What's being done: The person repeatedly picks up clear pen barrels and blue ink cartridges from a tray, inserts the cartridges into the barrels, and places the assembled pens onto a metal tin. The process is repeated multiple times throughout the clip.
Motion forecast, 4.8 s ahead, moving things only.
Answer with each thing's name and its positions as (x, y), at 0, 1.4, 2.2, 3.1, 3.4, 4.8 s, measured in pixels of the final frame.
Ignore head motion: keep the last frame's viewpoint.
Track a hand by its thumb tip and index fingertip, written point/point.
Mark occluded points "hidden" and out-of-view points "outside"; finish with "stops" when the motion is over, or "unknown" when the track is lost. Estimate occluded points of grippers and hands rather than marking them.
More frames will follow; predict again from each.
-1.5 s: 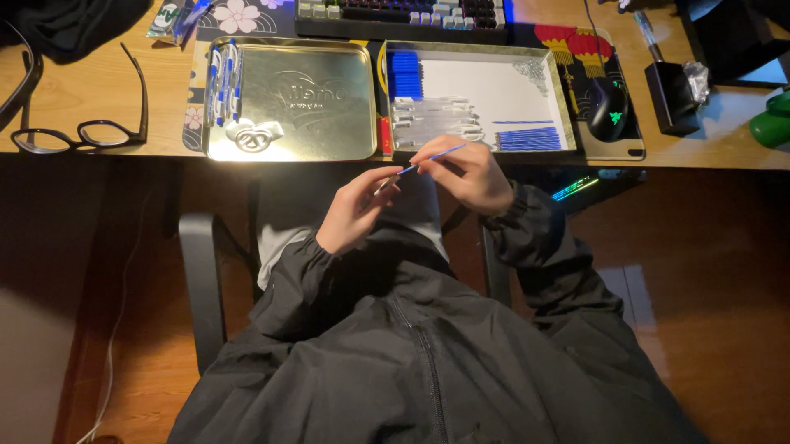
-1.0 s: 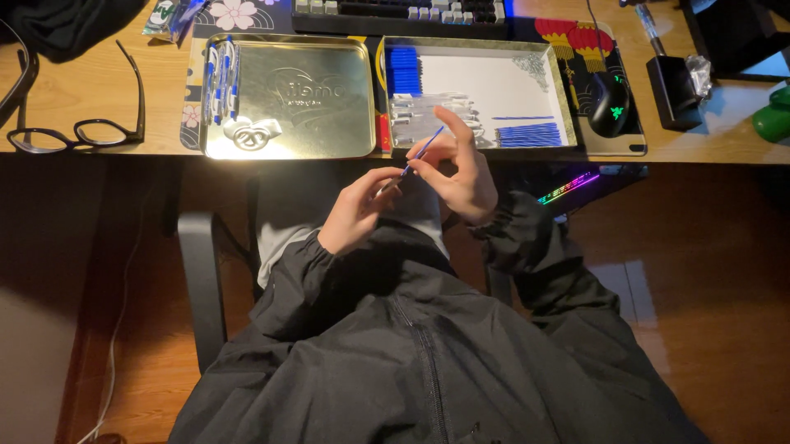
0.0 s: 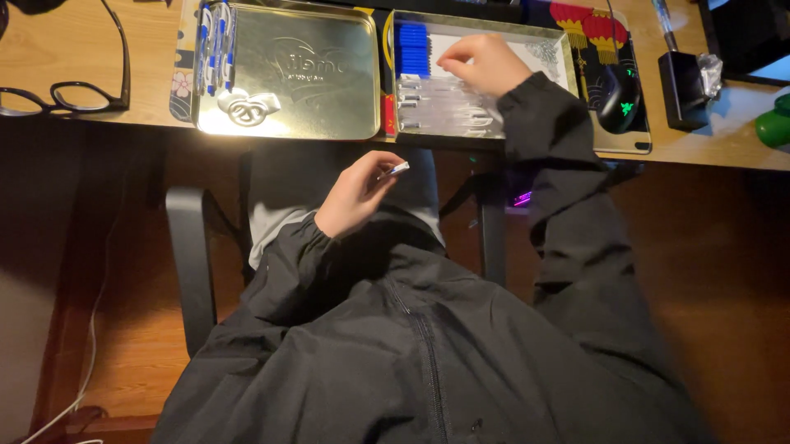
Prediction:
clear pen barrel (first pen): (393, 171) (355, 167) (370, 174) (365, 169) (372, 173) (389, 166)
blue pen grip tip (first): hidden (416, 115) (397, 162) (395, 158) (397, 165) hidden
left hand: (394, 178)/(401, 166) (378, 158)/(381, 156) (392, 170)/(391, 158) (388, 165)/(391, 155) (393, 173)/(396, 161) (383, 173)/(386, 164)
right hand: (441, 62)/(439, 67) (435, 120)/(431, 112) (412, 165)/(405, 158) (407, 156)/(401, 154) (408, 165)/(404, 163) (427, 155)/(427, 121)

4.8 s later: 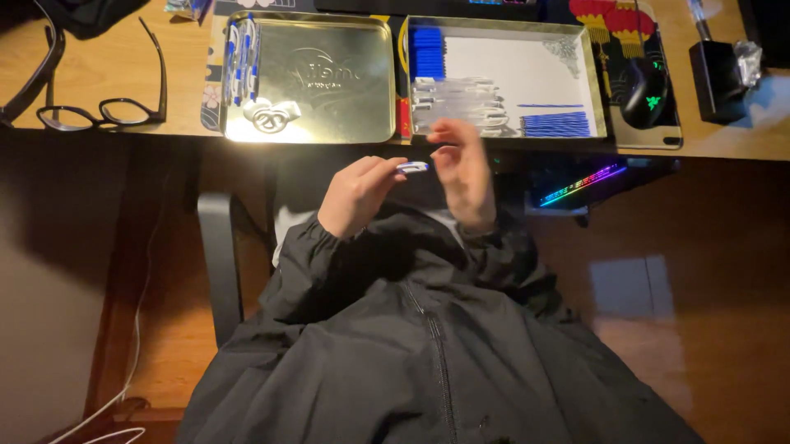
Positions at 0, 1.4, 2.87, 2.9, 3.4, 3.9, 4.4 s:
clear pen barrel (first pen): (406, 168) (417, 173) (326, 80) (323, 77) (255, 45) (259, 37) (253, 55)
left hand: (400, 174)/(403, 165) (410, 181)/(412, 174) (322, 102)/(319, 99) (323, 100)/(319, 97) (270, 72)/(261, 68) (283, 58)/(264, 56) (366, 65)/(365, 51)
right hand: (441, 155)/(442, 122) (440, 179)/(437, 141) (538, 138)/(538, 121) (536, 138)/(537, 121) (528, 141)/(528, 125) (550, 124)/(552, 104) (576, 71)/(562, 70)

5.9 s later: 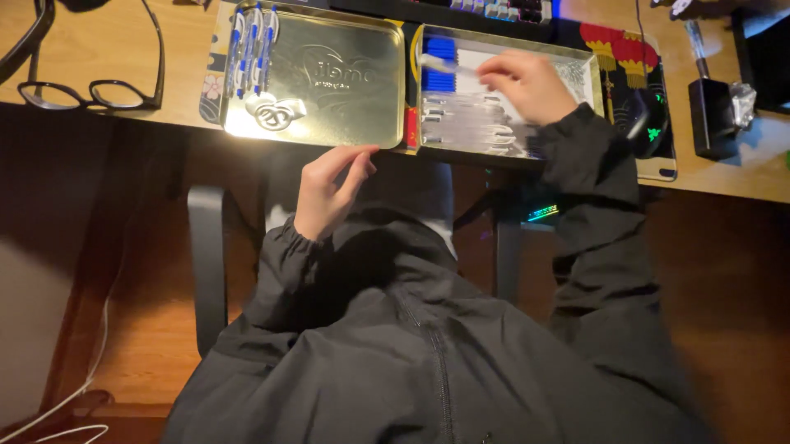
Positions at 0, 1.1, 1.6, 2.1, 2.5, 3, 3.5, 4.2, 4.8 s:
clear pen barrel (second pen): (449, 68) (387, 166) (387, 172) (394, 174) (407, 190) (402, 192) (407, 184) (411, 184) (420, 190)
small metal spring: hidden hidden hidden (526, 94) (424, 184) (417, 190) hidden hidden hidden
left hand: (365, 157)/(378, 153) (378, 167)/(388, 165) (379, 169)/(388, 172) (395, 178)/(407, 162) (418, 195)/(424, 186) (414, 194)/(421, 184) (412, 192)/(420, 181) (416, 193)/(423, 181) (425, 198)/(433, 186)
right hand: (486, 76)/(479, 76) (579, 86)/(581, 92) (578, 84)/(582, 91) (524, 97)/(527, 93) (433, 188)/(427, 185) (423, 193)/(417, 190) (567, 58)/(581, 81) (579, 77)/(588, 73) (545, 140)/(548, 136)

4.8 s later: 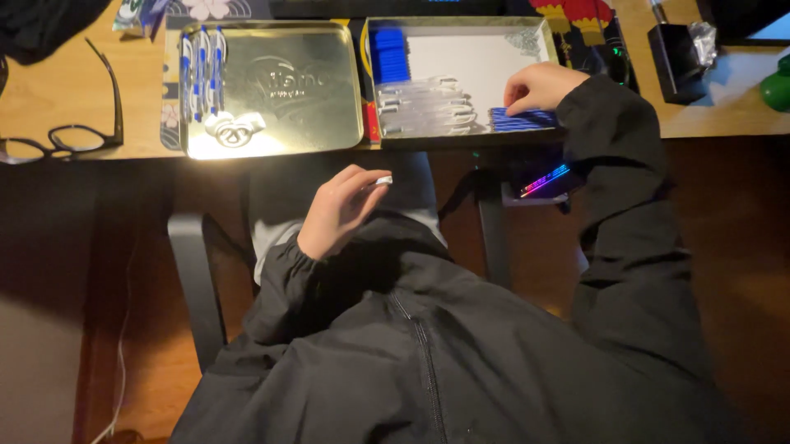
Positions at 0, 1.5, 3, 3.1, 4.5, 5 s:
clear pen barrel (second pen): (379, 183) (365, 193) (353, 178) (352, 178) (355, 194) (358, 193)
blue ink cartridge (second): (521, 106) (389, 187) hidden hidden hidden hidden
left hand: (385, 189)/(391, 177) (381, 193)/(383, 186) (371, 175)/(371, 169) (369, 175)/(371, 170) (374, 193)/(374, 180) (377, 193)/(379, 184)
right hand: (508, 113)/(511, 109) (401, 182)/(398, 180) (430, 66)/(430, 72) (413, 66)/(418, 74) (387, 192)/(382, 178) (386, 192)/(384, 187)

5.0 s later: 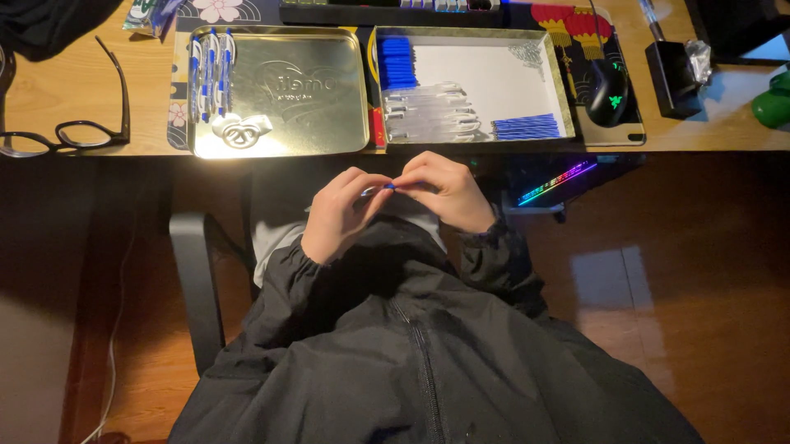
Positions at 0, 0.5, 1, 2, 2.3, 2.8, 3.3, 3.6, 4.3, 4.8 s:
clear pen barrel (second pen): (370, 191) (365, 187) (372, 191) (397, 191) (395, 195) (403, 194) (407, 199) (396, 187) (403, 193) (404, 191)
left hand: (389, 191)/(391, 182) (384, 187)/(386, 177) (389, 190)/(393, 180) (381, 194)/(390, 188) (380, 194)/(390, 188) (392, 197)/(399, 190) (398, 201)/(407, 200) (389, 194)/(391, 189) stops
right hand: (399, 190)/(396, 185) (409, 179)/(406, 171) (401, 183)/(398, 179) (418, 192)/(408, 183) (415, 200)/(403, 191) (421, 192)/(416, 186) (388, 210)/(379, 152) (444, 196)/(425, 135) (396, 209)/(395, 143) (405, 201)/(401, 143)

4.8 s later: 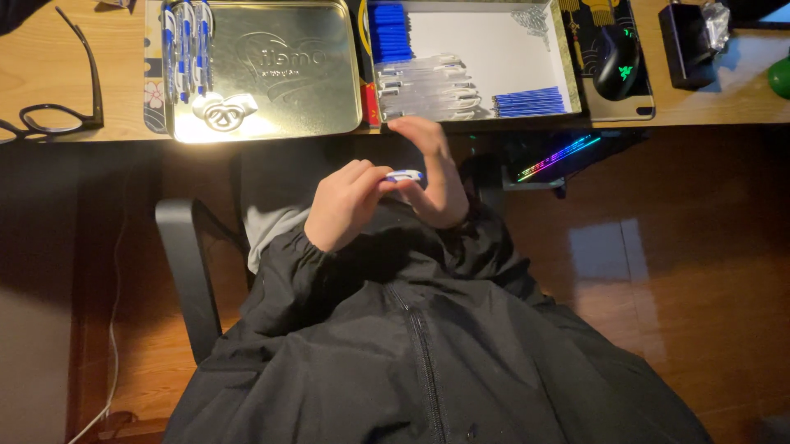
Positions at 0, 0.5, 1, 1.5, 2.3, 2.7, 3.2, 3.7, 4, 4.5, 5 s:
clear pen barrel (second pen): (400, 176) (403, 177) (316, 128) (181, 120) (218, 99) (221, 92) (230, 52) (179, 41) (177, 34) (195, 48) (195, 48)
left hand: (392, 183)/(391, 178) (395, 186)/(394, 178) (311, 143)/(316, 112) (210, 129)/(177, 102) (230, 106)/(219, 82) (240, 86)/(219, 81) (241, 80)/(241, 73) (220, 65)/(213, 79) (228, 59)/(215, 69) (401, 94)/(403, 89) (450, 201)/(458, 195)
right hand: (401, 191)/(396, 126) (419, 182)/(407, 125) (622, 93)/(611, 86) (623, 79)/(620, 69) (625, 59)/(616, 56) (628, 55)/(608, 60) (621, 65)/(622, 54) (620, 64)/(626, 52) (622, 61)/(627, 52) (517, 39)/(503, 44) (447, 49)/(449, 50)

